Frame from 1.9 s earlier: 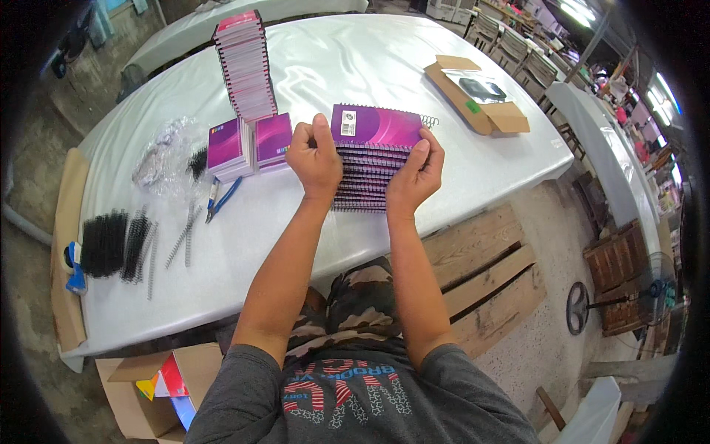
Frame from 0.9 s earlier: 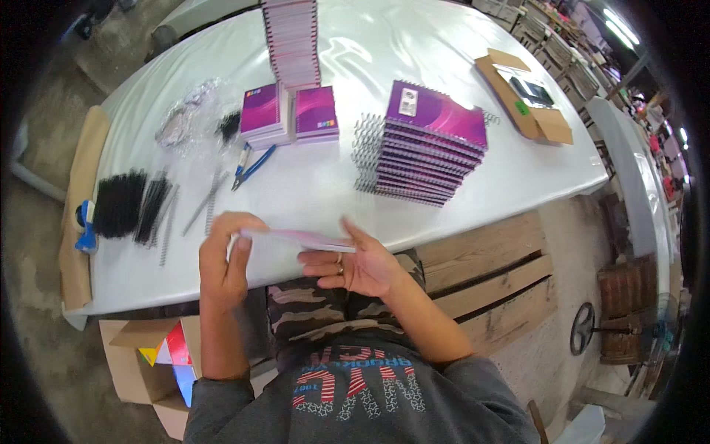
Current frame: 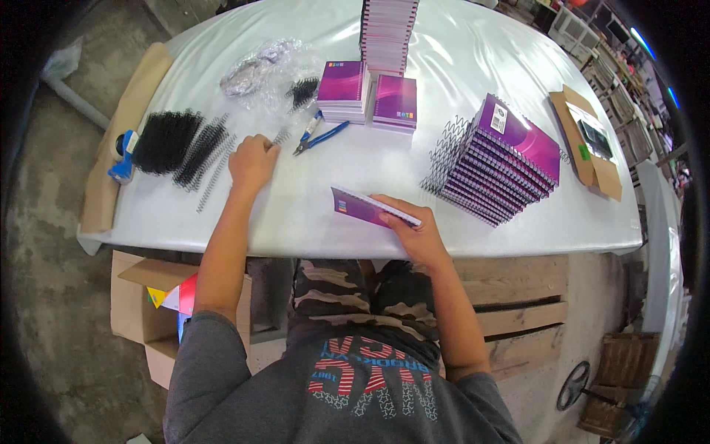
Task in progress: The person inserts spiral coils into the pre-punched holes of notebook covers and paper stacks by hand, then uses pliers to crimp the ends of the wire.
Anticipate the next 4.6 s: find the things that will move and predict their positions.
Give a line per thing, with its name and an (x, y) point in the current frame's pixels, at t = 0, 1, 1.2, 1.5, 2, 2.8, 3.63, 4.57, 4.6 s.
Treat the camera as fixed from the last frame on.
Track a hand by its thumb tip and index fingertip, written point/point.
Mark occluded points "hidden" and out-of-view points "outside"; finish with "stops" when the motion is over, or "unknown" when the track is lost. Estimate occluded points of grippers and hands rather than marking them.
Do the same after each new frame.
purple notebook: (373, 210) (380, 204) (378, 203) (379, 203) (379, 204) (377, 208) (374, 221) (364, 245) (363, 251)
black spiral coil: (269, 158) (258, 154) (253, 145) (238, 141) (319, 183) (328, 182) (334, 168) (313, 200) (314, 209)
left hand: (272, 146)/(263, 143) (266, 149)/(252, 149) (260, 154)/(247, 146) (240, 151)/(225, 138) (319, 179)/(315, 192) (331, 186)/(329, 186) (354, 250)/(342, 182) (349, 283)/(339, 223) (353, 278)/(341, 214)
right hand: (383, 216)/(374, 196) (388, 211)/(382, 190) (387, 210)/(381, 189) (387, 210)/(381, 189) (387, 210)/(381, 190) (385, 216)/(378, 198) (383, 231)/(379, 208) (366, 254)/(356, 234) (366, 255)/(357, 235)

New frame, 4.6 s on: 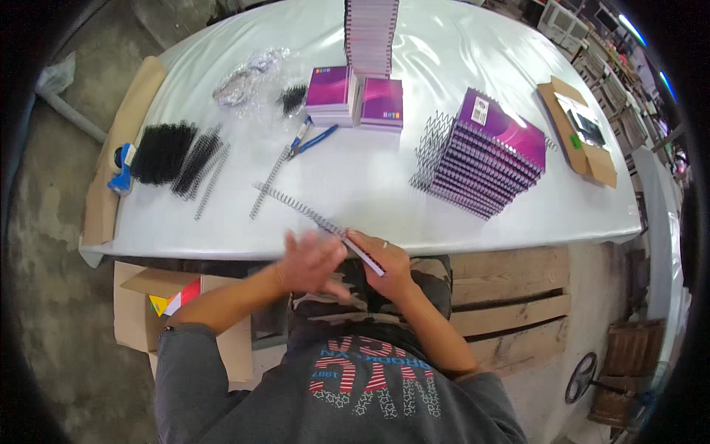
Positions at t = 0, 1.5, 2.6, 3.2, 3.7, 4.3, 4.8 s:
purple notebook: (355, 249) (374, 261) (383, 285) (380, 283) (379, 289) (502, 198) (518, 106)
black spiral coil: (305, 210) (383, 238) (394, 262) (399, 266) (394, 271) (498, 247) (527, 86)
left hand: (348, 277)/(332, 214) (364, 242)/(363, 234) (373, 246)/(378, 240) (375, 266)/(384, 256) (370, 272)/(368, 262) (443, 235)/(432, 171) (488, 74)/(487, 70)
right hand: (359, 253)/(348, 234) (384, 252)/(385, 247) (387, 258)/(389, 253) (390, 275)/(391, 262) (384, 279)/(387, 268) (536, 218)/(548, 205) (553, 138)/(573, 123)

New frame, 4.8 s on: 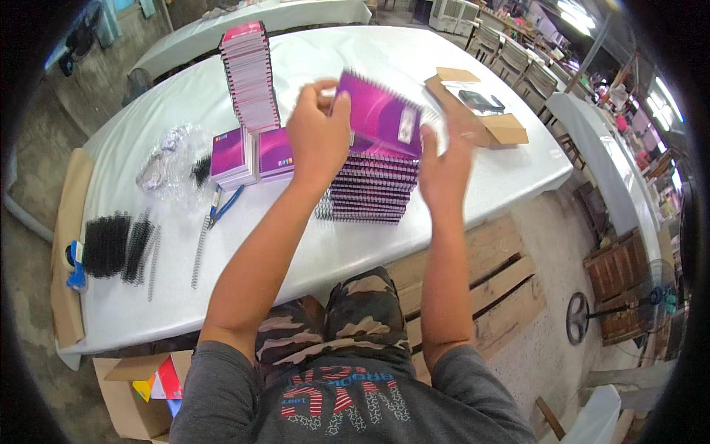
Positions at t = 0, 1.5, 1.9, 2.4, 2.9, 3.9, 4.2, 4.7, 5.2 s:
purple notebook: (379, 114) (379, 138) stops
purple notebook: (275, 149) (265, 246) (275, 256) (268, 259) (284, 251) (285, 253) (288, 256) (279, 285) (240, 305)
black spiral coil: (387, 92) (388, 119) stops
black spiral coil: (201, 251) (201, 251) (201, 251) (190, 230) (224, 253) (192, 241) (198, 253) (238, 270) (219, 293)
left hand: (341, 99)/(341, 95) (223, 260)/(219, 234) (238, 258)/(238, 241) (187, 240)/(192, 243) (222, 249)/(226, 265) (246, 252)/(244, 240) (256, 251)/(243, 216) (278, 319)/(230, 273) (246, 301)/(194, 277)
right hand: (422, 129)/(439, 105) (293, 245)/(285, 244) (283, 262)/(272, 244) (283, 263)/(267, 248) (287, 254)/(276, 238) (289, 255)/(279, 243) (291, 264)/(280, 250) (288, 291)/(269, 275) (263, 311)/(244, 296)

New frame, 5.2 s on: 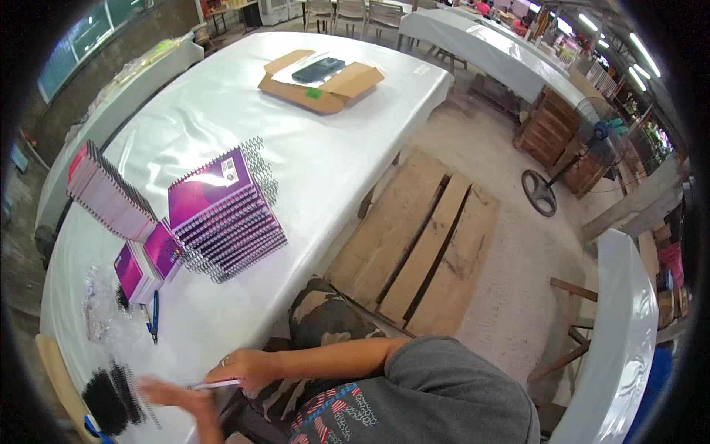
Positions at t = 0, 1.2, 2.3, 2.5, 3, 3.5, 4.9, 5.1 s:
purple notebook: (215, 384) (218, 392) (235, 360) (239, 361) (236, 360) (231, 358) (210, 169) (207, 176)
black spiral coil: (191, 386) (188, 388) (187, 357) (194, 358) (196, 354) (208, 349) (228, 184) (207, 155)
left hand: (219, 377)/(165, 385) (224, 379)/(177, 392) (206, 350)/(207, 341) (209, 351)/(211, 340) (209, 350)/(210, 337) (207, 352)/(208, 340) (172, 186)/(166, 191) (172, 195)/(172, 203)
right hand: (232, 380)/(208, 378) (231, 387)/(201, 382) (218, 345)/(223, 339) (219, 344)/(222, 338) (224, 351)/(222, 343) (221, 349)/(217, 338) (254, 161)/(267, 149) (248, 165)/(255, 144)

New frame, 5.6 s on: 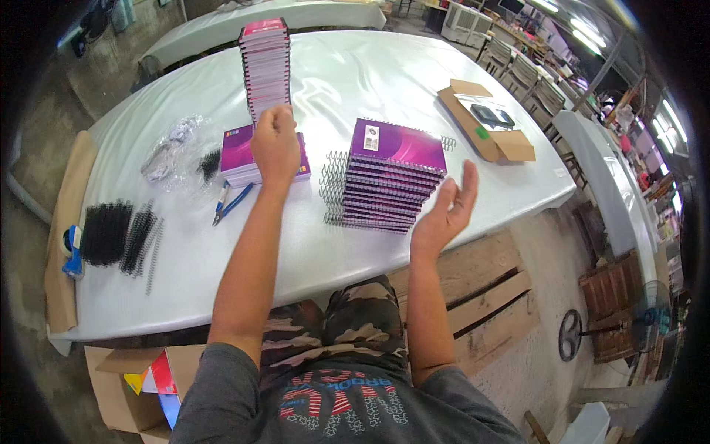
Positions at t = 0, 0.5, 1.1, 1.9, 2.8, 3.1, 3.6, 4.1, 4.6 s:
purple notebook: (297, 155) (287, 187) (260, 257) (269, 262) (276, 250) (275, 250) (271, 254) (272, 257) (271, 262)
black spiral coil: hidden hidden hidden hidden (208, 239) (225, 252) (207, 266) (216, 250) (230, 259)
bunch of black spiral coils: (139, 240) (139, 240) (139, 240) (168, 231) (164, 240) stops
left hand: (304, 119)/(299, 119) (284, 210)/(285, 191) (241, 275)/(227, 241) (165, 236)/(156, 237) (202, 238)/(208, 248) (223, 248)/(224, 262) (218, 233)/(217, 263) (233, 260)/(234, 241) (246, 271)/(241, 238)
right hand: (450, 180)/(468, 165) (315, 244)/(299, 238) (282, 258)/(272, 248) (280, 266)/(268, 254) (284, 256)/(276, 242) (282, 255)/(276, 242) (281, 260)/(271, 245) (281, 264)/(270, 248) (281, 268)/(266, 254)

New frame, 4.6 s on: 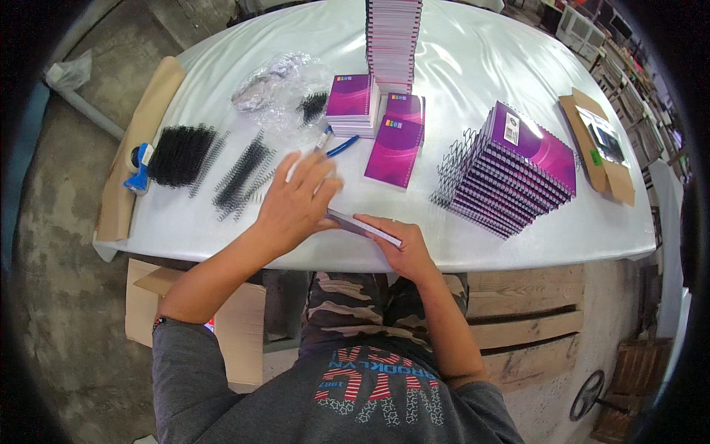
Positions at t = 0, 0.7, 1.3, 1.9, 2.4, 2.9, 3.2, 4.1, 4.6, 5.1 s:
purple notebook: (362, 226) (349, 265) (349, 262) (369, 268) (388, 262) (384, 278) (378, 289) (425, 281) (533, 136) (540, 142)
black spiral coil: (316, 211) (320, 248) (333, 252) (335, 237) (399, 236) (384, 252) (385, 259) (457, 262) (550, 126) (552, 129)
left hand: (330, 228)/(335, 192) (328, 264)/(271, 191) (359, 318)/(348, 267) (379, 314)/(372, 249) (358, 273)/(356, 235) (369, 256)/(377, 245) (369, 262)/(374, 255) (408, 246)/(410, 222) (506, 107)/(489, 91) (429, 95)/(426, 90)
right hand: (370, 236)/(359, 217) (359, 269)/(342, 247) (359, 273)/(346, 246) (355, 274)/(351, 240) (359, 295)/(378, 230) (386, 264)/(390, 250) (386, 269)/(385, 256) (461, 272)/(471, 249) (576, 171)/(575, 156) (581, 217)/(590, 210)

